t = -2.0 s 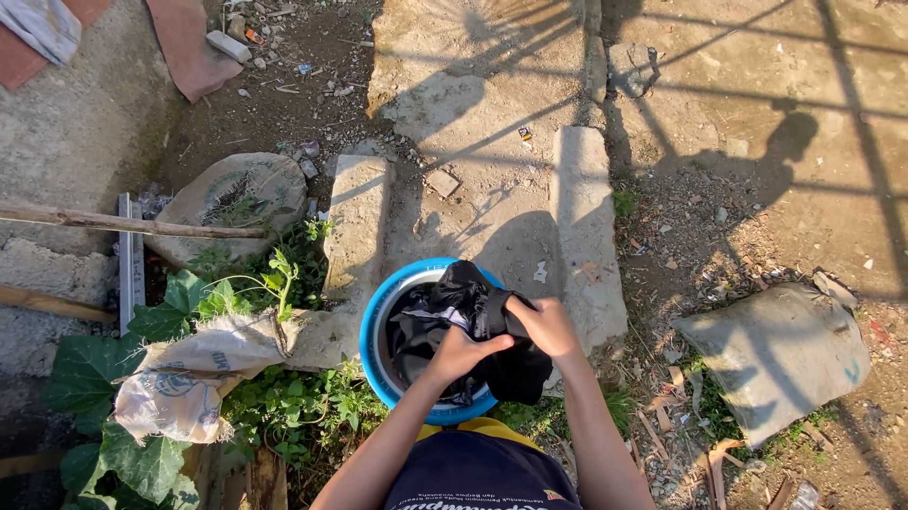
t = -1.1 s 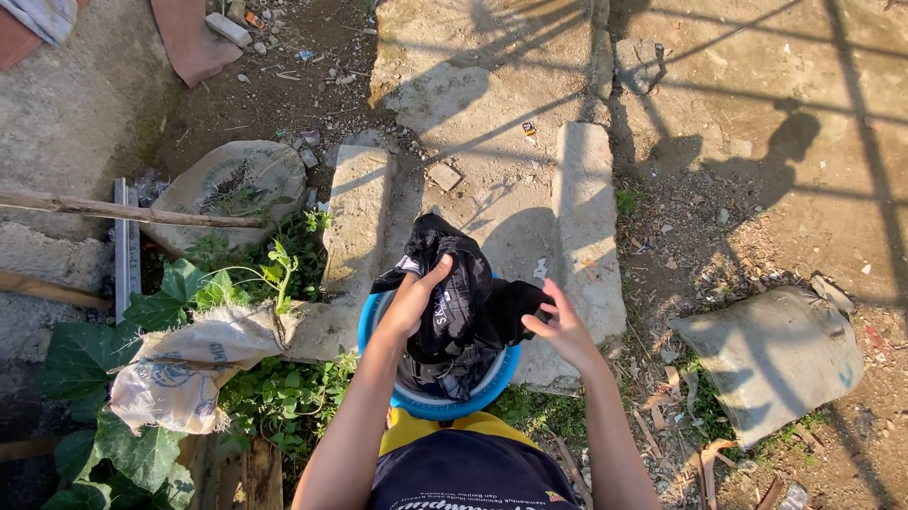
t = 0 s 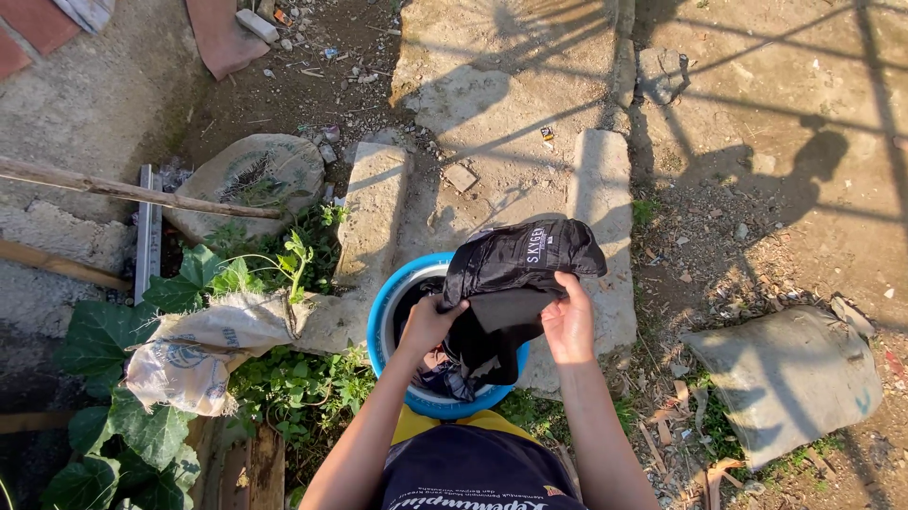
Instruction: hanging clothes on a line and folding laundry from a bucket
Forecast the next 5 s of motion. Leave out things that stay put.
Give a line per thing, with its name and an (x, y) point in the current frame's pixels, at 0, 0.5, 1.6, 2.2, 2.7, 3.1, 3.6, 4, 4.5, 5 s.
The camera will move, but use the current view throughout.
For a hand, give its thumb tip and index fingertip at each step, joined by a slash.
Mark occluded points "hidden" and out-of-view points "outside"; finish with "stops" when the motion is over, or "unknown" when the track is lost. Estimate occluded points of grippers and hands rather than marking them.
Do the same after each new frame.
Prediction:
black shorts with white lettering: (514, 286) (474, 321) (469, 313) (470, 316) (471, 304) (475, 318) (501, 343) (452, 332) (438, 346) (441, 352)
left hand: (468, 305)/(458, 302) (466, 246)/(475, 260) (458, 261)/(461, 261) (464, 291)/(452, 286) (472, 302)/(470, 292) (493, 310)/(496, 294) (506, 331)/(508, 315) (442, 279)/(431, 274) (482, 330)/(454, 313) (474, 321)/(466, 302)
right hand: (560, 275)/(561, 279) (512, 318)/(521, 307) (501, 296)/(490, 292) (515, 287)/(504, 279) (491, 315)/(481, 301) (476, 317)/(471, 301) (477, 316)/(467, 303) (488, 317)/(478, 305) (472, 302)/(476, 311) (469, 302)/(474, 308)

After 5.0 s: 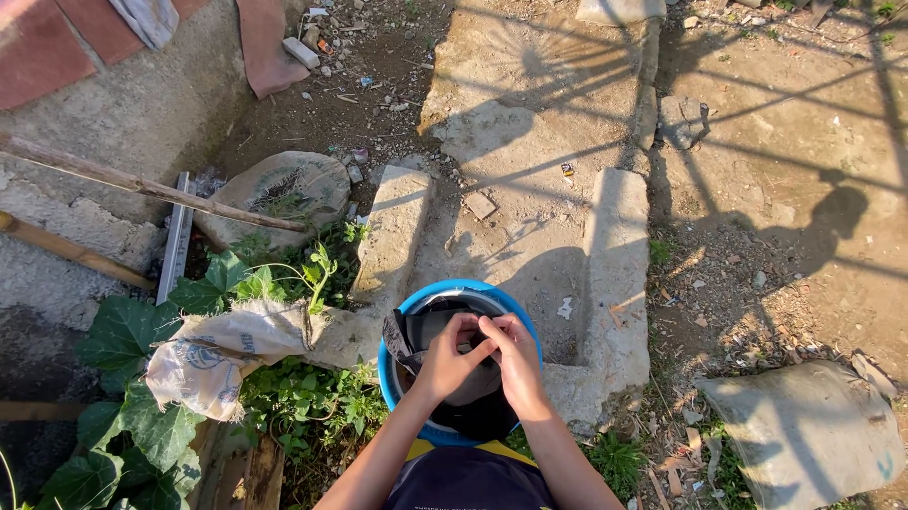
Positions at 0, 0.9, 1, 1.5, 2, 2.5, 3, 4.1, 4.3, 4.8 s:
black shorts with white lettering: (454, 368) (456, 373) (450, 368) (459, 370) (478, 354) (483, 358) (472, 358) (479, 359) (482, 362) (486, 360)
left hand: (489, 340)/(482, 321) (477, 312)/(481, 318) (498, 325)/(498, 334) (494, 324)/(497, 336) (433, 301)/(436, 308) (504, 322)/(494, 321) (452, 288)/(467, 288) (463, 305)/(483, 304) (468, 294)/(480, 298) (475, 301)/(481, 329)
right hand: (485, 321)/(489, 328) (478, 354)/(474, 353) (482, 359)/(474, 348) (494, 346)/(486, 335) (546, 303)/(545, 311) (544, 299)/(530, 304) (500, 345)/(495, 340) (502, 341)/(510, 309) (558, 309)/(539, 307) (555, 300)/(553, 284)

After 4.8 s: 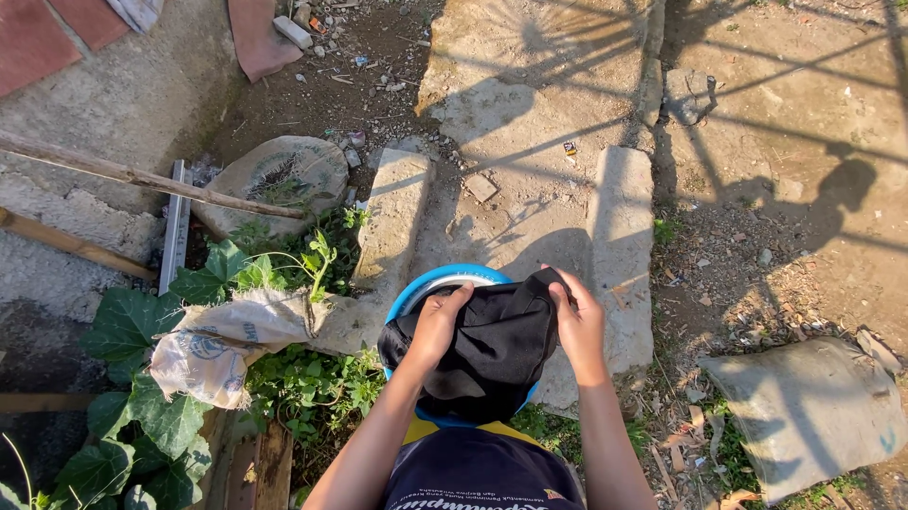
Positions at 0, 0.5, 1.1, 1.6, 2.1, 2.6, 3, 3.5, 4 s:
black shorts with white lettering: (482, 347) (478, 329) (484, 331) (560, 337) (440, 318) (524, 322) (517, 339) (504, 334) (468, 327)
left hand: (469, 288)/(476, 317) (442, 259)/(431, 297) (438, 285)/(442, 284) (423, 330)/(426, 321) (460, 321)/(462, 289) (503, 399)/(524, 381) (433, 281)/(452, 292) (457, 285)/(462, 293) (438, 279)/(444, 270)
right hand: (551, 285)/(549, 269) (538, 333)/(547, 334) (526, 296)/(522, 275) (688, 331)/(705, 301) (562, 294)/(551, 287) (548, 307)/(525, 305) (567, 309)/(540, 304) (577, 290)/(538, 285) (503, 294)/(507, 289)

